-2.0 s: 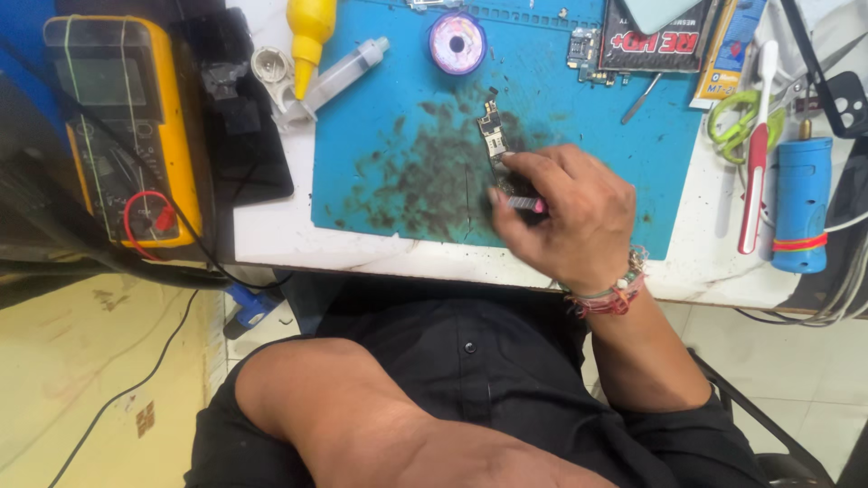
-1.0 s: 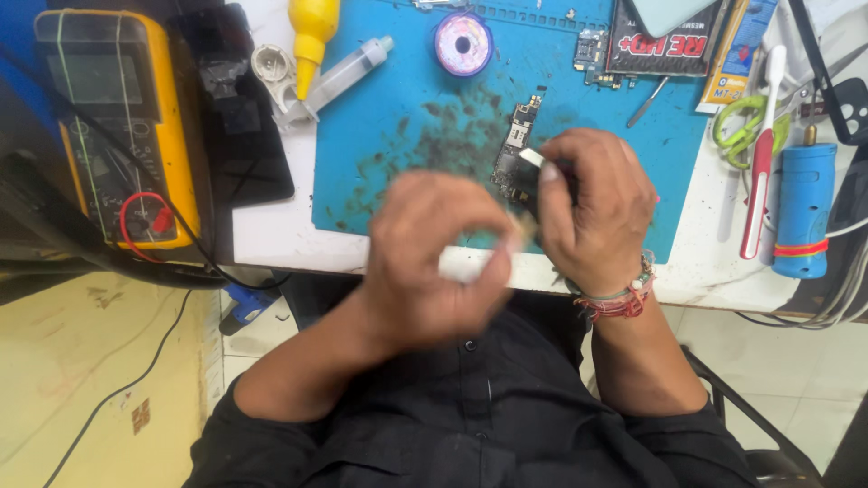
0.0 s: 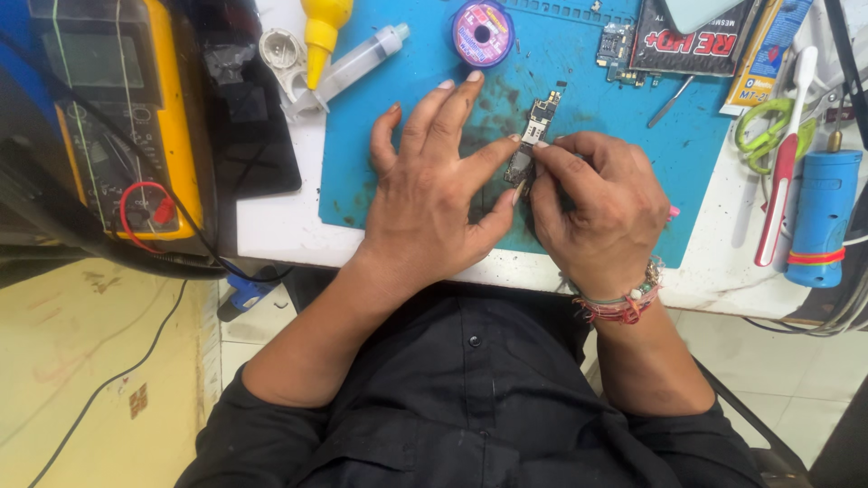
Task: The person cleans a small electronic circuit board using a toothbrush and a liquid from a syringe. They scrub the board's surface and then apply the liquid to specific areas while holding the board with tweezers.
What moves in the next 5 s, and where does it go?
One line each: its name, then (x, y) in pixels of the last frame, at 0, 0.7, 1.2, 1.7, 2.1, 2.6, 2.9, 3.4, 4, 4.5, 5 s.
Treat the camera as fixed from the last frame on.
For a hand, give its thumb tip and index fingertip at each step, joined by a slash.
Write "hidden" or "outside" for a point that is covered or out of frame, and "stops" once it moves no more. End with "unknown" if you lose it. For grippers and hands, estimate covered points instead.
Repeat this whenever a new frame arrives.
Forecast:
small narrow circuit board: (530, 140) (531, 140) (529, 143) (529, 143) (529, 143) (530, 143) (527, 142) (535, 131) (509, 156) stops
pink utility knife: (599, 182) (602, 181) (601, 181) (600, 181) (602, 182) (609, 186) (617, 170) (617, 164) (605, 159) stops
right hand: (543, 169)/(540, 148) (542, 173)/(541, 160) (540, 178)/(535, 163) (537, 181)/(532, 166) (540, 182)/(536, 167) (560, 174)/(557, 166) (584, 147)/(588, 145) (571, 154)/(576, 146) (547, 154)/(553, 147) (539, 151)/(535, 141) (535, 159)/(526, 143)

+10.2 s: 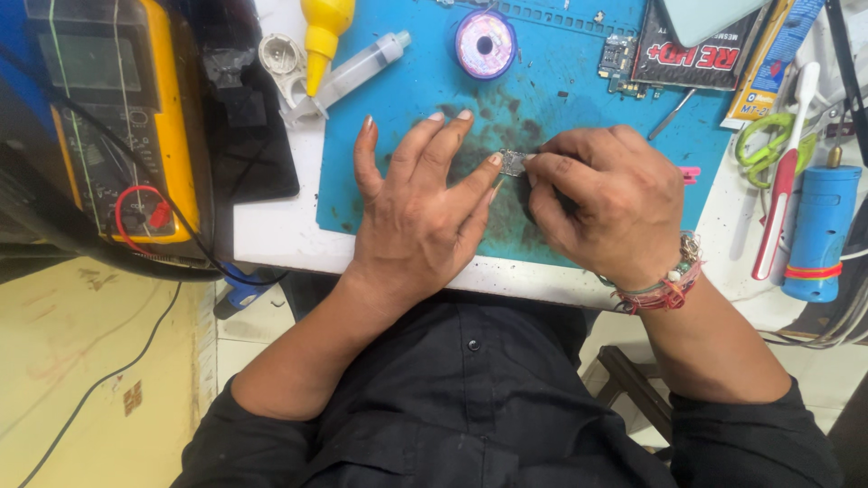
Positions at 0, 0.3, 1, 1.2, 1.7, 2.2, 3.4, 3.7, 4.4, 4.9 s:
pink utility knife: (608, 167) (610, 168) (594, 176) (585, 185) (606, 167) stops
left hand: (491, 195)/(497, 160) (491, 195)/(497, 161) (473, 185)/(499, 150) (475, 153)/(481, 124) (537, 227)/(496, 127) (522, 234)/(511, 135) stops
right hand: (540, 176)/(535, 165) (540, 177)/(534, 166) (545, 175)/(552, 174) (535, 188)/(543, 179) (551, 164)/(555, 161) (547, 165)/(544, 155) (541, 168)/(537, 157) (539, 171)/(537, 159) stops

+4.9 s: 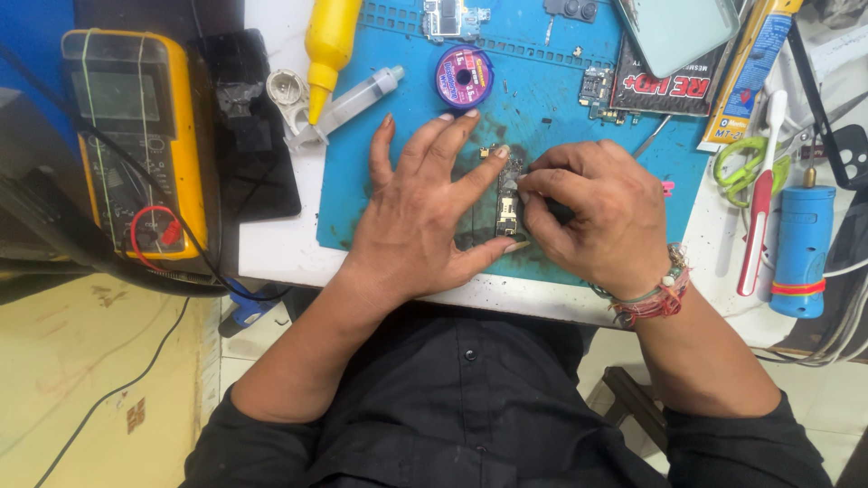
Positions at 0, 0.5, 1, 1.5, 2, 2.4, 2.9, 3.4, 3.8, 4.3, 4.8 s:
pink utility knife: (590, 182) (590, 181) (580, 183) (575, 189) (597, 154) (596, 172) stops
left hand: (513, 250)/(502, 156) (513, 249)/(501, 157) (511, 242)/(500, 161) (495, 209)/(478, 204) (504, 216)/(464, 210) (523, 242)/(495, 154) stops
right hand: (531, 194)/(527, 184) (531, 196)/(526, 183) (526, 198)/(527, 184) (518, 204)/(524, 189) (555, 158)/(559, 148) (534, 186)/(530, 172) (534, 192)/(531, 177) stops

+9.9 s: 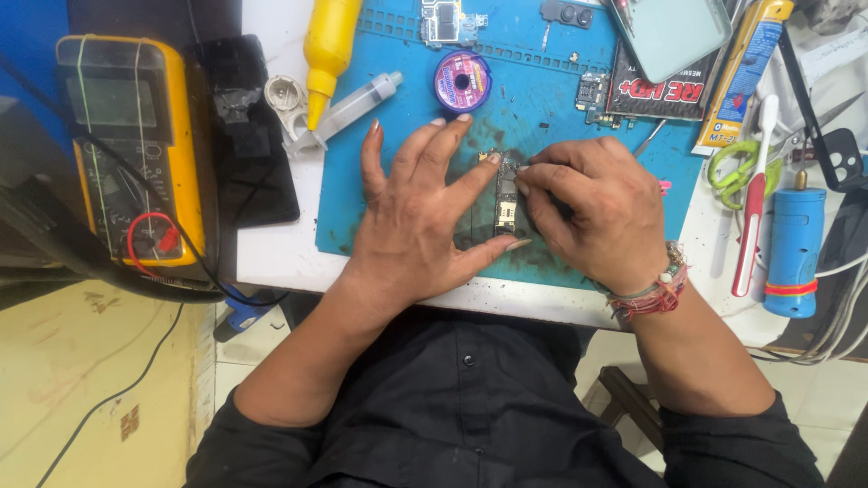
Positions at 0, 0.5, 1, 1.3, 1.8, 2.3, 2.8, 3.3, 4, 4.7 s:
pink utility knife: (589, 178) (587, 179) (592, 179) (577, 188) (568, 200) (629, 160) (607, 189) (594, 191) stops
left hand: (515, 248)/(490, 164) (514, 248)/(489, 165) (514, 247)/(489, 166) (499, 226)/(493, 196) (484, 207)/(471, 208) (535, 245)/(487, 198) (485, 222)/(499, 182) (493, 216)/(496, 189) stops
right hand: (530, 188)/(525, 175) (531, 201)/(525, 187) (534, 200)/(528, 187) (530, 208)/(523, 196) (531, 202)/(530, 199) (601, 144)/(611, 133) (555, 180)/(549, 171) (538, 191)/(537, 181) (533, 191)/(531, 182) (534, 192)/(529, 182)

